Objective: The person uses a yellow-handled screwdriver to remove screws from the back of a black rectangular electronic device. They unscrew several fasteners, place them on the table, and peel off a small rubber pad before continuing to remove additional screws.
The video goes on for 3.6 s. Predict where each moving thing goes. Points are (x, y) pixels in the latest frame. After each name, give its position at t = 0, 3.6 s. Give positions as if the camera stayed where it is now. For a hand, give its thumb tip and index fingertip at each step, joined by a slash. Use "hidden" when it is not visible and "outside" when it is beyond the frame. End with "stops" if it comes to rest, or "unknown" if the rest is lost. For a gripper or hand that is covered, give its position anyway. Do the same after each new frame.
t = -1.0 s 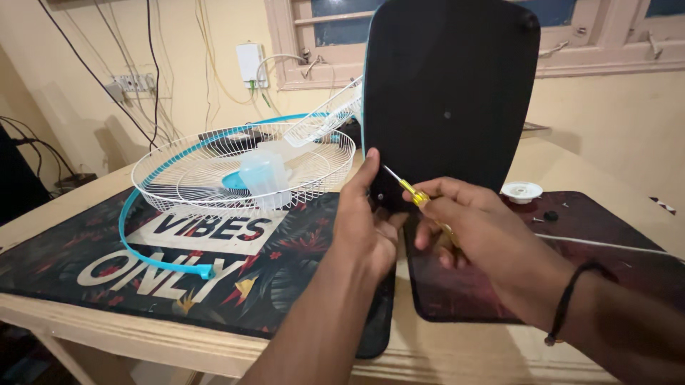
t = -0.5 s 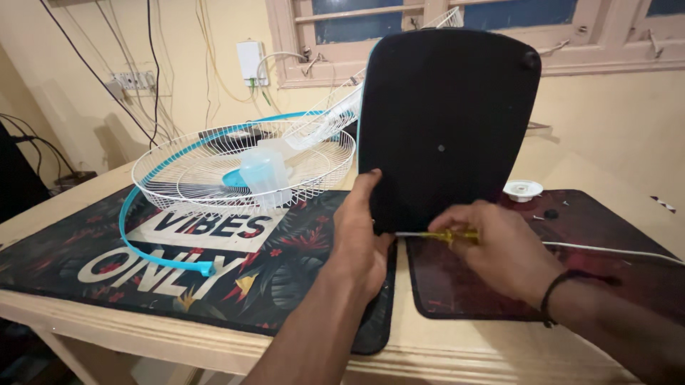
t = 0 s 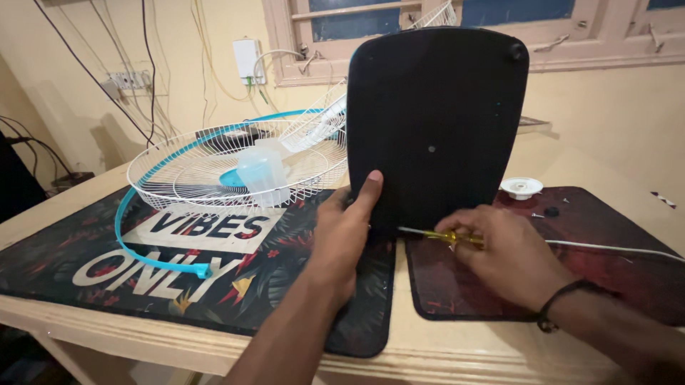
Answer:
table fan with black rectangular base: (435, 134) (426, 121)
yellow-handled screwdriver: (444, 236) (427, 112)
right hand: (449, 246)/(438, 228) (430, 126)/(436, 109)

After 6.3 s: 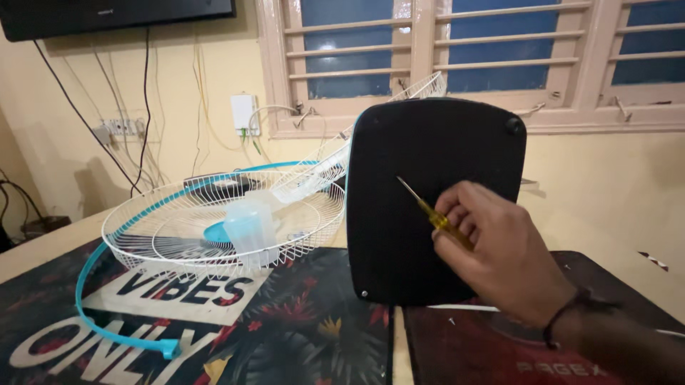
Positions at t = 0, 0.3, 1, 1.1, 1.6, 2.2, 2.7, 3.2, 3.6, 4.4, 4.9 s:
table fan with black rectangular base: (430, 198) (430, 198) (439, 205) (442, 202) (432, 168) (435, 151) (429, 144) (421, 134) (427, 132) (420, 124) (419, 127)
yellow-handled screwdriver: (437, 218) (439, 242) (449, 255) (450, 251) (464, 255) (468, 255) (473, 221) (442, 246) (423, 246) (397, 249) (396, 255)
right hand: (438, 236)/(443, 219) (442, 260)/(442, 245) (449, 266)/(448, 253) (450, 264)/(449, 248) (465, 266)/(462, 252) (479, 270)/(473, 259) (475, 233)/(477, 230) (447, 249)/(436, 251) (424, 247)/(411, 256) (403, 245)/(384, 254) (401, 250)/(385, 258)

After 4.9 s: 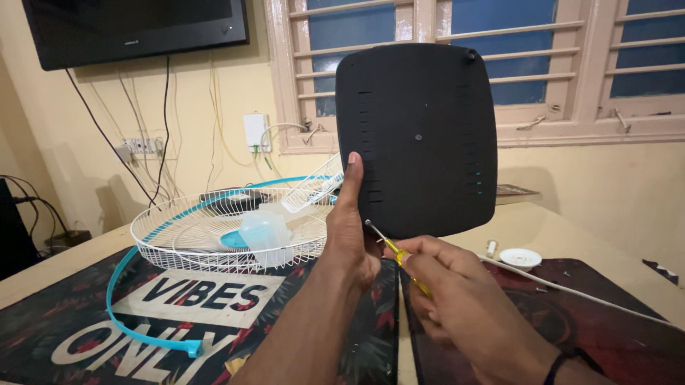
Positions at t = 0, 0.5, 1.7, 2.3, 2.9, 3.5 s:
table fan with black rectangular base: (417, 139) (420, 142) (430, 139) stops
yellow-handled screwdriver: (400, 256) (401, 257) (404, 226) (431, 235) (424, 244) (422, 246)
left hand: (353, 158)/(386, 169) (354, 159)/(385, 166) (358, 158)/(401, 171) (361, 155)/(401, 172) (361, 157)/(398, 172) (364, 157)/(405, 177)
right hand: (405, 250)/(391, 259) (406, 251)/(388, 265) (422, 236)/(414, 237) (444, 228)/(427, 252) (442, 243)/(414, 260) (438, 239)/(417, 264)

